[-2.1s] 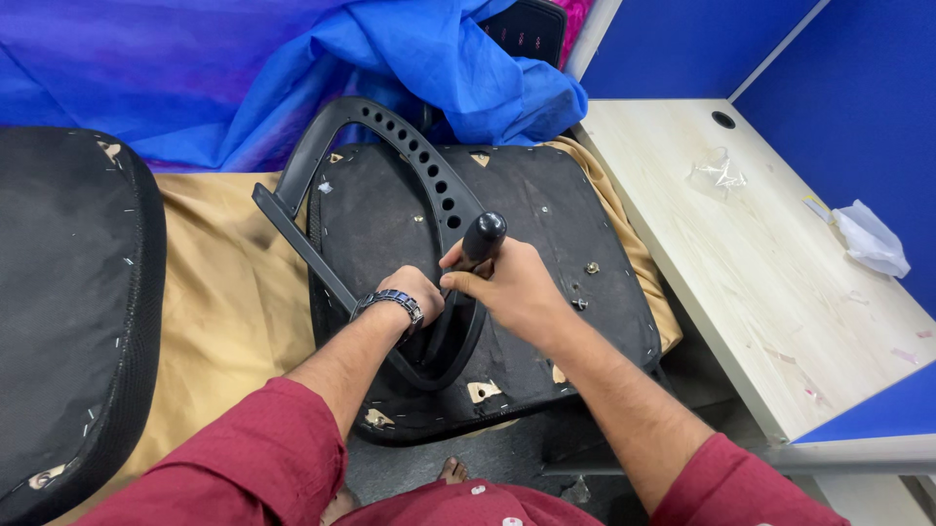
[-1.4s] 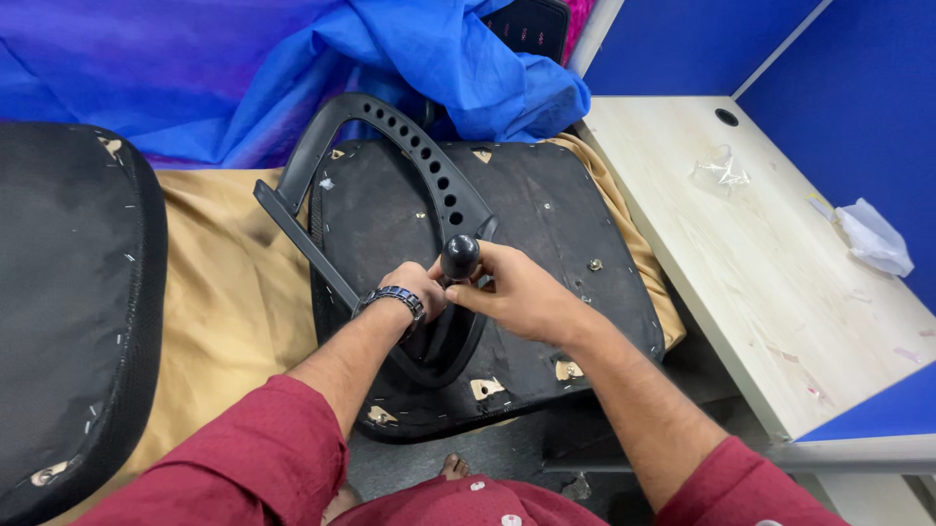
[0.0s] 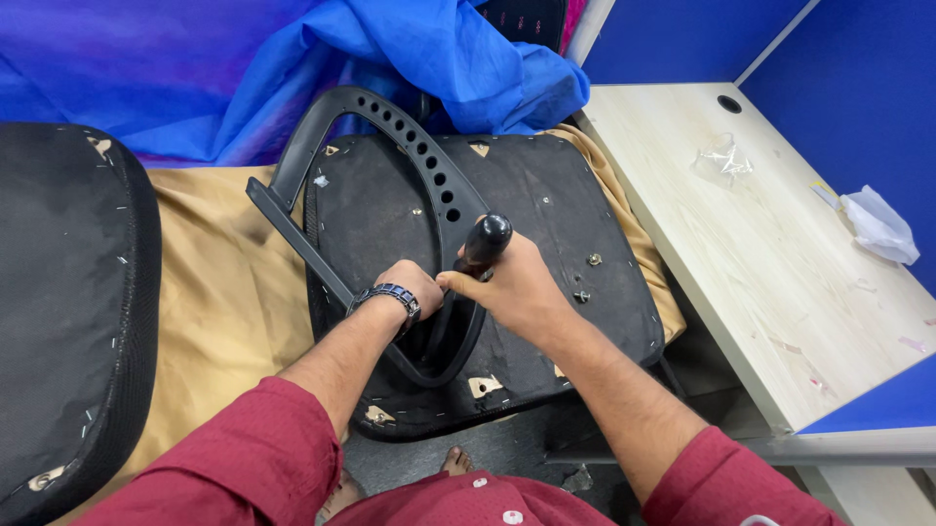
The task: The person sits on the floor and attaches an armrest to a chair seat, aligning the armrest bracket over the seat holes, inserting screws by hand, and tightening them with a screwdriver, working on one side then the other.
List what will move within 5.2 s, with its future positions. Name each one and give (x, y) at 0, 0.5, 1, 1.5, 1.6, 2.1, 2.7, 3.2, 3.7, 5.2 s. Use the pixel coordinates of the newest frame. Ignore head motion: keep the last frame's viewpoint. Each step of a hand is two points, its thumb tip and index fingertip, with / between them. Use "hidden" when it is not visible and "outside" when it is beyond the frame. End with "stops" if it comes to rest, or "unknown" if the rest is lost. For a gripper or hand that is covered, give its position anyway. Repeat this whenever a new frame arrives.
black plastic loop armrest: (436, 180) (434, 177) (435, 177) (439, 179) (437, 177) (437, 178) (438, 178) (439, 178) (440, 177) (430, 160)
black-handled screwdriver: (478, 253) (481, 249) (480, 248) (480, 248) (482, 252) (483, 246) (484, 244) (477, 247) (478, 238) (468, 235)
right hand: (443, 282)/(464, 259) (445, 279)/(466, 260) (444, 280)/(462, 257) (446, 278)/(472, 257) (450, 284)/(459, 254) (450, 279)/(456, 249) (462, 275)/(464, 259) (447, 282)/(457, 259) stops

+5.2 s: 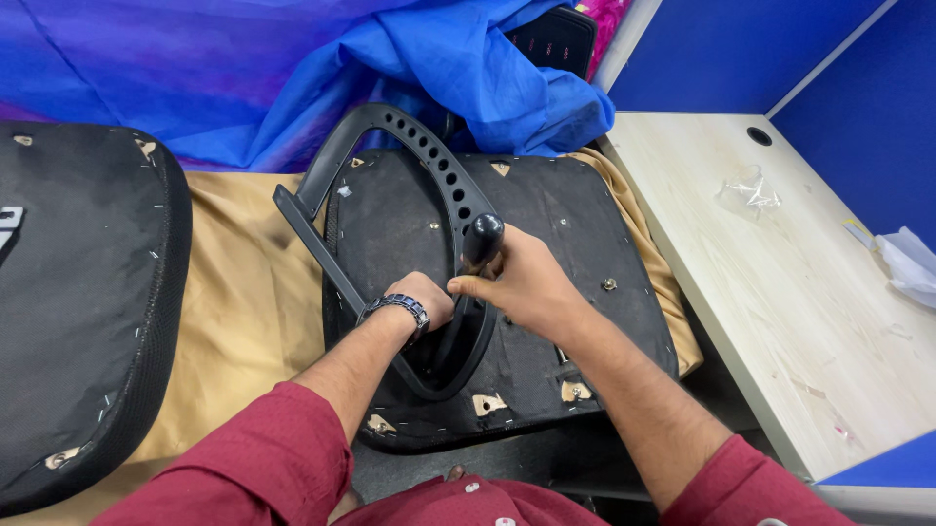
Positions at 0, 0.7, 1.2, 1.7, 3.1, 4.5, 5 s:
black plastic loop armrest: (446, 178) (452, 196) (452, 196) (453, 195) (457, 209) (448, 194) (448, 194)
black-handled screwdriver: (475, 251) (489, 264) (486, 271) (490, 262) (492, 265) stops
right hand: (453, 289)/(471, 264) (462, 301)/(462, 285) (462, 301)/(459, 281) (458, 293)/(460, 271) (458, 296)/(464, 273) (452, 301)/(454, 282) (454, 305)/(458, 284)

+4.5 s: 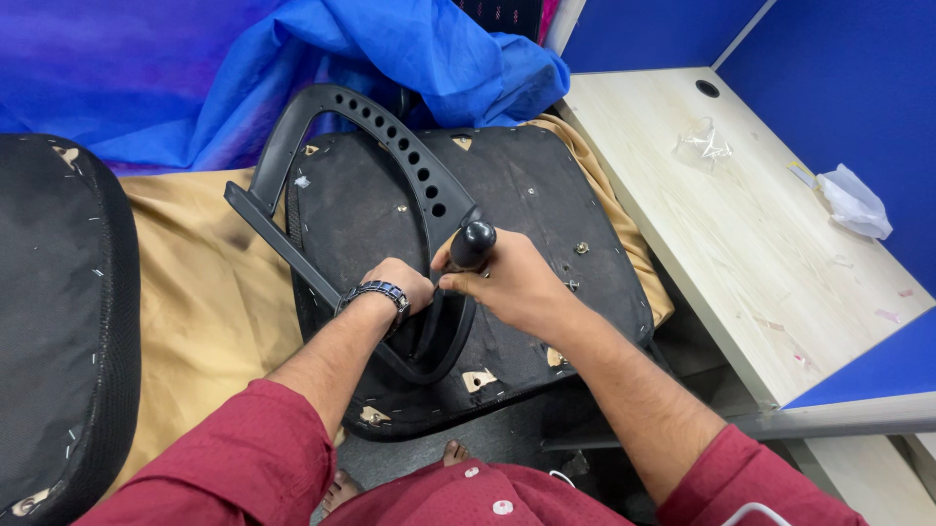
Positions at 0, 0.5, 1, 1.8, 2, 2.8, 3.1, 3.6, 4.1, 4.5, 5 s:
black-handled screwdriver: (467, 253) (470, 251) (472, 245) (477, 251) (480, 241) (462, 247) (468, 244) (455, 238) (473, 229) (450, 238) (464, 242)
right hand: (438, 286)/(438, 266) (440, 290)/(442, 268) (442, 280)/(454, 252) (445, 285)/(453, 263) (453, 278)/(469, 262) (432, 280)/(457, 256) (433, 281)/(443, 264) (429, 272)/(446, 247) (433, 260)/(452, 248) (424, 273)/(448, 247) (432, 273)/(459, 252)

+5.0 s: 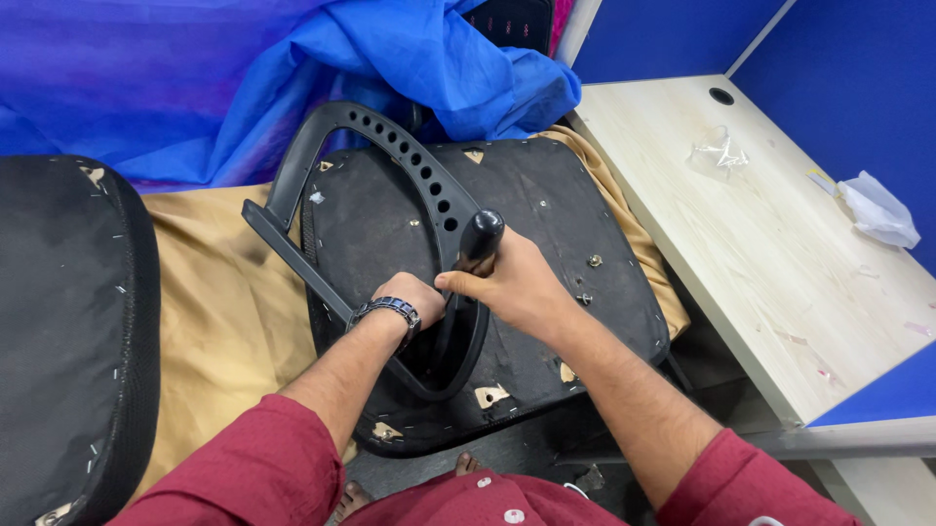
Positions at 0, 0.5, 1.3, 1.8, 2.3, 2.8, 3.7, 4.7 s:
right hand: (442, 282)/(468, 262) (445, 285)/(460, 261) (444, 280)/(463, 255) (447, 276)/(466, 256) (443, 288)/(449, 271) (439, 269)/(470, 252) (455, 281)/(461, 262) (446, 278)/(464, 254)

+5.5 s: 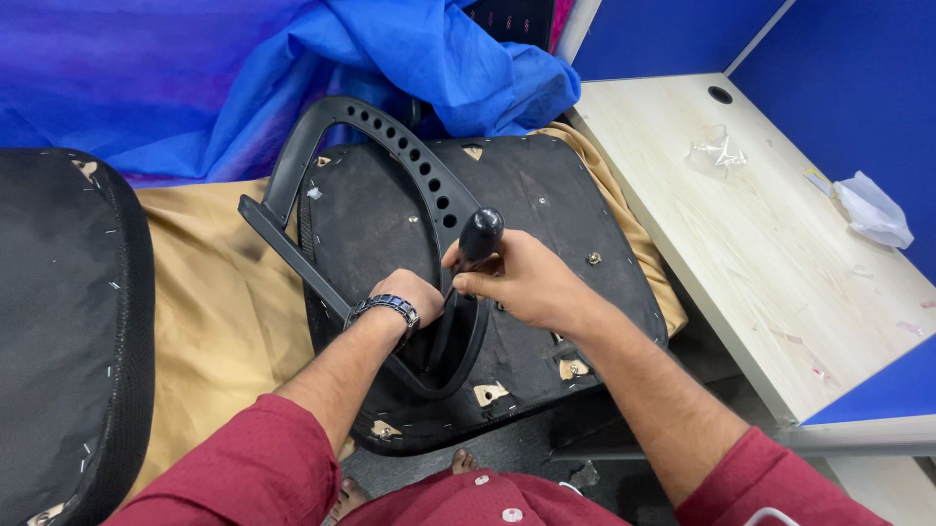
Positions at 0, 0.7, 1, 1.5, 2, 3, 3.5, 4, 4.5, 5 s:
black plastic loop armrest: (430, 186) (428, 182) (426, 181) (428, 182) (429, 185) (428, 215) (456, 195) (458, 191) (472, 235) (468, 252)
black-handled screwdriver: (474, 245) (468, 241) (467, 244) (575, 207) (543, 262) (489, 233) (508, 199) (520, 218) (513, 250) (503, 272)
left hand: (441, 301)/(427, 304) (436, 302)/(433, 307) (442, 299)/(430, 299) (438, 300)/(441, 291) (440, 300)/(437, 294) (316, 372)/(289, 332) (274, 377)/(275, 326) (280, 381)/(288, 322) (263, 374)/(262, 323) (275, 383)/(294, 360)
right hand: (449, 287)/(448, 269) (443, 278)/(469, 255) (436, 279)/(454, 258) (538, 201)/(538, 212) (518, 268)/(509, 259) (462, 232)/(465, 239) (464, 194)/(466, 202) (489, 209)/(478, 206) (465, 246)/(472, 266) (470, 248)/(468, 268)

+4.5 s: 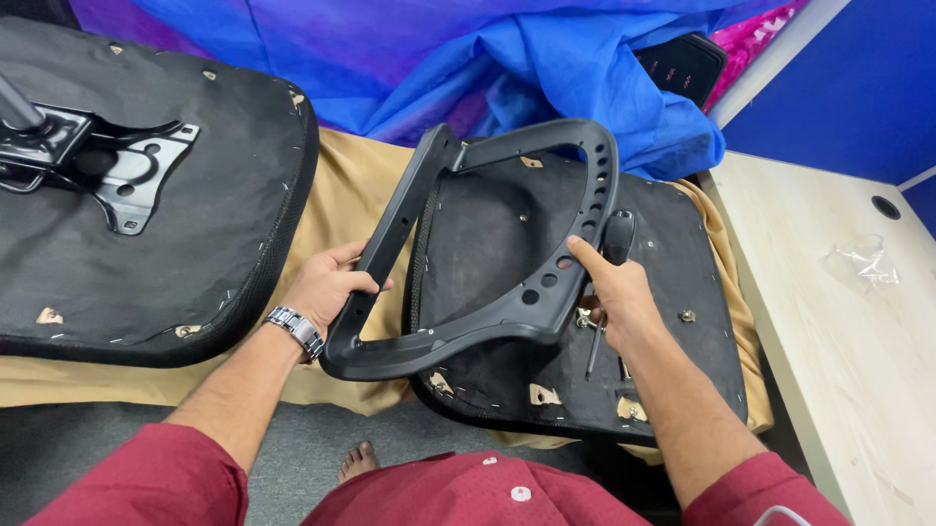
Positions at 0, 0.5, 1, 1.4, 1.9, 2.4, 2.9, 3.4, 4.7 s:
black plastic loop armrest: (582, 237) (570, 252) (503, 263) (480, 276) (479, 283) (537, 279) (530, 283) (528, 276) (529, 271)
black-handled screwdriver: (613, 263) (593, 281) (549, 288) (524, 295) (547, 287) (630, 325) (660, 334) (651, 310) (493, 257)
left hand: (375, 283)/(384, 247) (377, 296)/(395, 286) (397, 233)/(414, 242) (386, 240)/(363, 221) (389, 259)/(360, 246) (500, 309)/(502, 286) (533, 336)/(546, 275) (516, 330)/(538, 299) (445, 283)/(461, 278)
right hand: (573, 243)/(569, 266) (572, 250)/(563, 267) (527, 246)/(515, 275) (495, 279)/(500, 304) (519, 279)/(513, 280) (603, 310)/(599, 311) (636, 328)/(633, 323) (628, 299)/(631, 311) (475, 275)/(483, 285)

